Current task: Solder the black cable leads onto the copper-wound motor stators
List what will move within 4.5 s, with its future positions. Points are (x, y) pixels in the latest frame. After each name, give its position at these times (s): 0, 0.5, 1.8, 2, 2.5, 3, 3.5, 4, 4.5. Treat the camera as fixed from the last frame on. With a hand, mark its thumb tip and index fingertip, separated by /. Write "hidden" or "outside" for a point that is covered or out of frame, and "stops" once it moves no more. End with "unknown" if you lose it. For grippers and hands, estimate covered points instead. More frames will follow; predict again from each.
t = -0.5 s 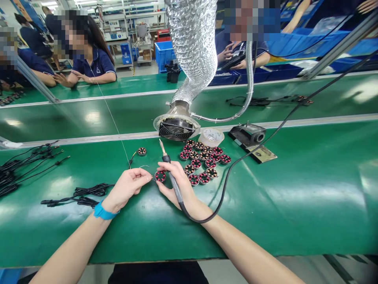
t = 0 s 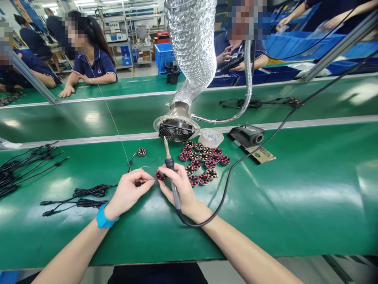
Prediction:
soldering iron: (172, 175) (168, 177) (164, 179) (165, 179) (165, 178) (166, 178) (163, 180) (160, 185) (171, 178)
left hand: (154, 180)/(154, 183) (154, 174)/(150, 179) (154, 175)/(153, 182) (154, 175)/(151, 181) (156, 175)/(152, 180) (153, 173)/(150, 179) (152, 179)/(150, 185) (155, 176)/(152, 182) (139, 165)/(140, 167)
right hand: (163, 180)/(159, 168) (160, 182)/(156, 166) (158, 179)/(152, 167) (158, 179)/(152, 167) (159, 178)/(152, 167) (157, 181)/(153, 167) (157, 182)/(150, 169) (157, 186)/(149, 176) (166, 179)/(158, 167)

